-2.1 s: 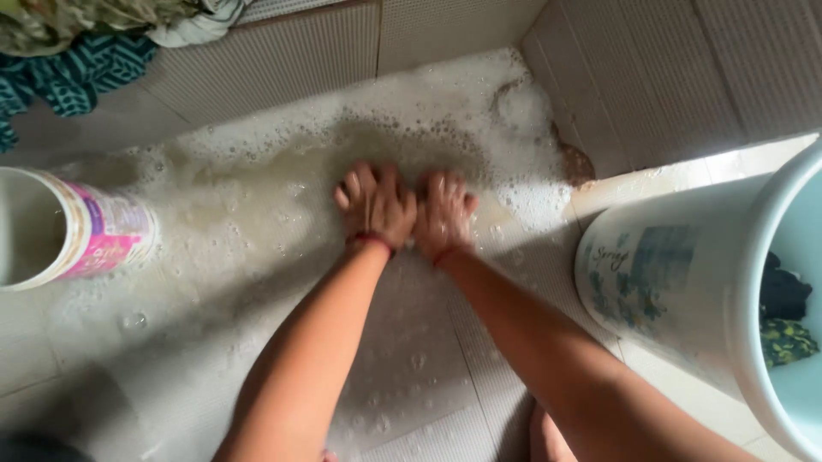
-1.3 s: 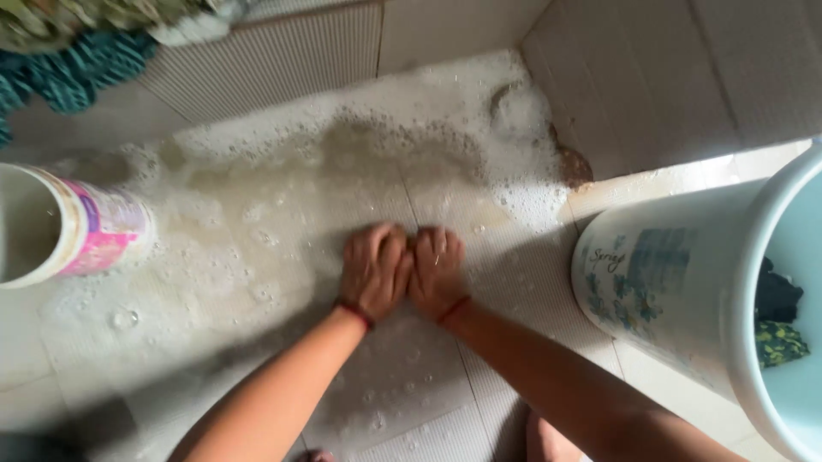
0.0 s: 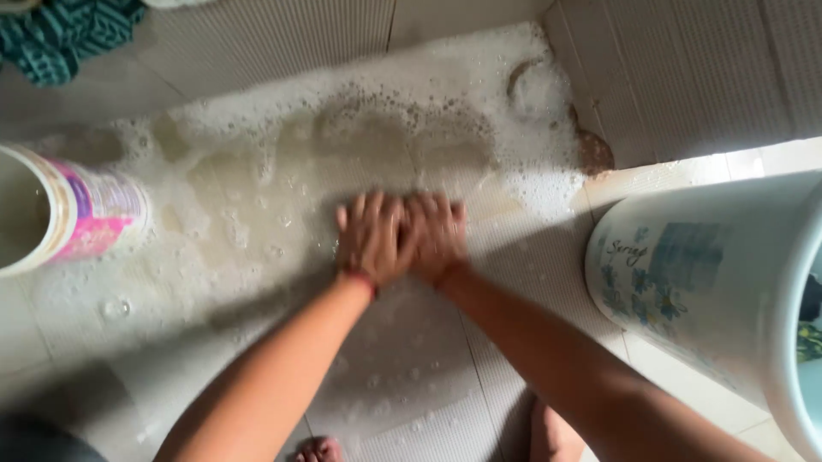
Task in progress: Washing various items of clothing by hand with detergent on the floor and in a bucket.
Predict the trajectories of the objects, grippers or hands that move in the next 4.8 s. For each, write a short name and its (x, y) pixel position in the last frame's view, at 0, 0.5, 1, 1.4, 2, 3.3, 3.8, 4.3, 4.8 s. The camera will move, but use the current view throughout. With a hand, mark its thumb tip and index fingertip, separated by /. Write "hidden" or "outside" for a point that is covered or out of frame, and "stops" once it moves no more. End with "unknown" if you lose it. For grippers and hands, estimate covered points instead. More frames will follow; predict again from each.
small yellow cloth: (403, 218) (400, 251) (406, 233) (395, 176) (407, 173) (407, 244) (412, 247) (409, 227) (446, 218)
left hand: (419, 224)/(400, 213) (413, 260)/(393, 246) (417, 250)/(396, 235) (407, 179)/(388, 175) (427, 191)/(403, 175) (416, 269)/(395, 257) (420, 268)/(404, 249) (420, 217)/(398, 170) (438, 239)/(419, 192)
right hand: (398, 226)/(404, 206) (404, 248)/(406, 235) (408, 238)/(408, 219) (391, 197)/(398, 174) (404, 205)/(406, 176) (411, 267)/(417, 248) (413, 265)/(419, 248) (407, 238)/(404, 184) (466, 239)/(441, 184)

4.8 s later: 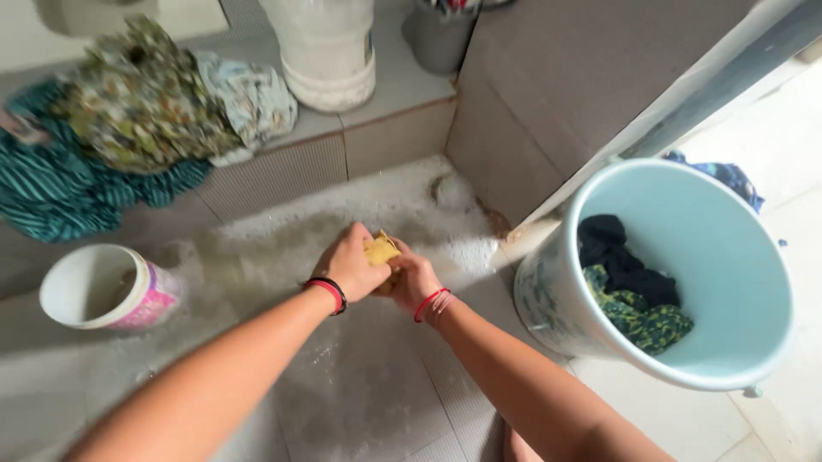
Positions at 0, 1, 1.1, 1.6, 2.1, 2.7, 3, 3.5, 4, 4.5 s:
small yellow cloth: (381, 258) (351, 288) (340, 289) (332, 292) (263, 314) (281, 284) (290, 282) (230, 348) (241, 342) (243, 341)
left hand: (378, 273)/(363, 246) (343, 282)/(360, 265) (337, 276)/(345, 264) (304, 308)/(311, 293) (256, 274)/(299, 252) (283, 256)/(287, 253) (291, 267)/(294, 262) (225, 303)/(217, 306) (234, 301)/(230, 306) (228, 303)/(221, 309)
right hand: (392, 264)/(376, 238) (344, 323)/(354, 312) (346, 307)/(350, 299) (322, 311)/(334, 303) (266, 343)/(273, 337) (257, 312)/(265, 311) (262, 313)/(269, 302) (251, 419)/(248, 356) (337, 285)/(348, 248) (291, 383)/(281, 341)

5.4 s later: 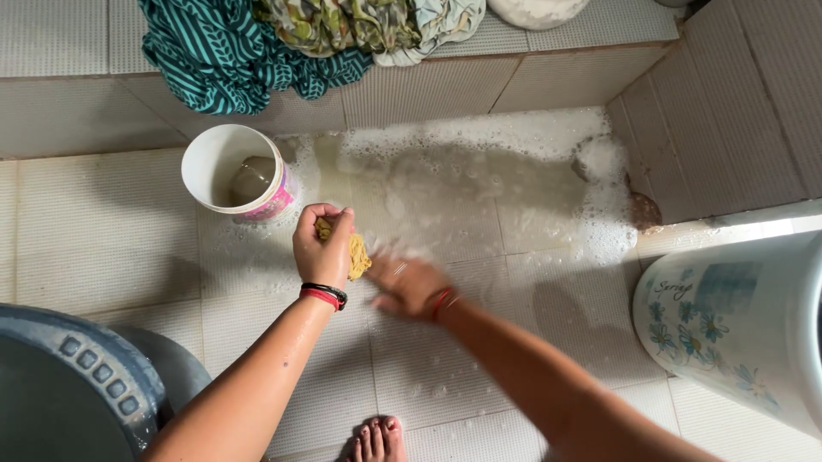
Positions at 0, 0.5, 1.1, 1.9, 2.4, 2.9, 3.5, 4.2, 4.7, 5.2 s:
small yellow cloth: (351, 252) (341, 245) (346, 240) (350, 245) (369, 258) (382, 262) (369, 236) (51, 457) (148, 391) (155, 379)
left hand: (349, 212)/(338, 216) (340, 207)/(329, 213) (344, 202)/(333, 208) (339, 205)/(330, 210) (360, 216)/(355, 224) (383, 219)/(376, 231) (387, 233)/(355, 214) outside/(15, 434) (151, 386)/(144, 352) (149, 408)/(141, 382)
right hand: (374, 306)/(366, 266) (329, 324)/(337, 291) (360, 246)/(367, 195) (382, 227)/(359, 235) (385, 225)/(374, 261) (396, 243)/(381, 256) (387, 211)/(371, 231) (111, 439)/(47, 441) (171, 421)/(168, 391) (195, 393)/(191, 370)

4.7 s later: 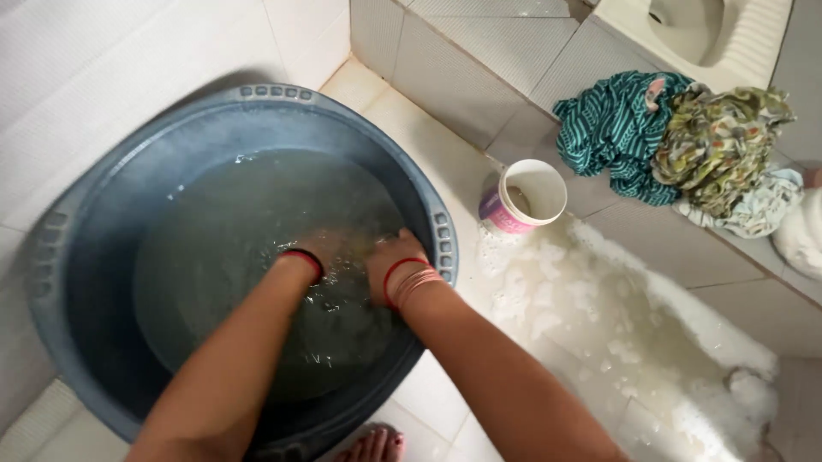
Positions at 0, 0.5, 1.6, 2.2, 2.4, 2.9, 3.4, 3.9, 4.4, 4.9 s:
small yellow cloth: (352, 261) (367, 257) (321, 268) (324, 300) (308, 273) (303, 250) (315, 286) (307, 279) (303, 299) (273, 288)
left hand: (338, 258)/(349, 234) (353, 271)/(353, 251) (325, 262)/(323, 248) (338, 253)/(316, 252) (299, 219)/(282, 204) (342, 320)/(347, 297) (300, 225)/(296, 201) (351, 317)/(353, 303) (320, 237)/(306, 215) (339, 337)/(346, 318)
right hand: (379, 291)/(381, 272) (383, 287)/(382, 271) (354, 281)/(338, 246) (355, 260)/(350, 233) (346, 230)/(347, 204) (379, 312)/(385, 297) (348, 234)/(342, 203) (372, 316)/(382, 298) (350, 239)/(343, 210) (377, 305)/(382, 295)

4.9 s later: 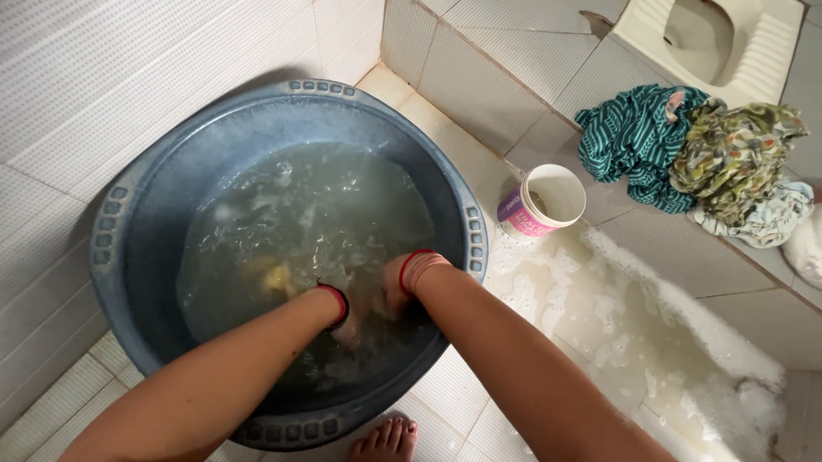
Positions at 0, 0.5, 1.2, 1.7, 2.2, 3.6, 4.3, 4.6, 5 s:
small yellow cloth: (293, 278) (316, 301) (303, 277) (389, 223) (391, 222) hidden (781, 184) (736, 168) (736, 168)
left hand: (355, 331)/(361, 313) (359, 256)/(350, 220) (359, 268)/(356, 243) (355, 193)/(349, 173) (342, 196)/(376, 215) (422, 229)/(412, 224) (691, 199)/(718, 170) (705, 222)/(760, 150) (695, 227)/(724, 152)
right hand: (395, 301)/(399, 292) (370, 259)/(365, 225) (353, 208)/(361, 217) (415, 193)/(390, 195) (413, 186)/(382, 195) (378, 229)/(377, 228) outside (737, 190)/(768, 161) (734, 184)/(777, 151)

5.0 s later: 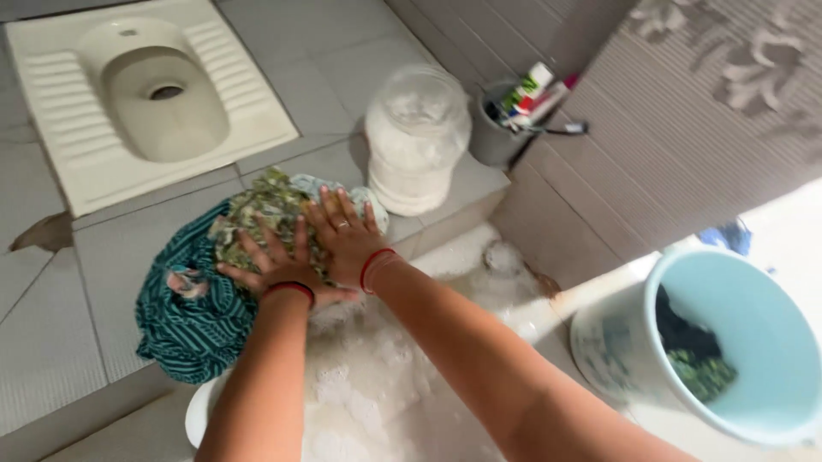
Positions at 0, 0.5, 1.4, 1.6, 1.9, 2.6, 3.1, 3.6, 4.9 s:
bunch of black and green patterned clothes: (691, 349) (691, 349) (693, 333) (695, 336) (699, 340) (683, 342) (686, 342) (710, 344) (664, 353)
left hand: (352, 296)/(296, 220) (424, 261)/(380, 222) (646, 355)/(636, 330) (640, 360)/(636, 331) (644, 361)/(641, 331) (638, 372)/(633, 367) (646, 371)/(645, 357) (698, 318)/(706, 300) (631, 326)/(632, 317)
right hand: (325, 255)/(314, 204) (662, 364)/(654, 336) (674, 383)/(665, 360) (675, 384)/(666, 361) (678, 385)/(668, 360) (668, 392)/(657, 391) (666, 385)/(659, 375) (701, 370)/(713, 312) (694, 401)/(622, 360)

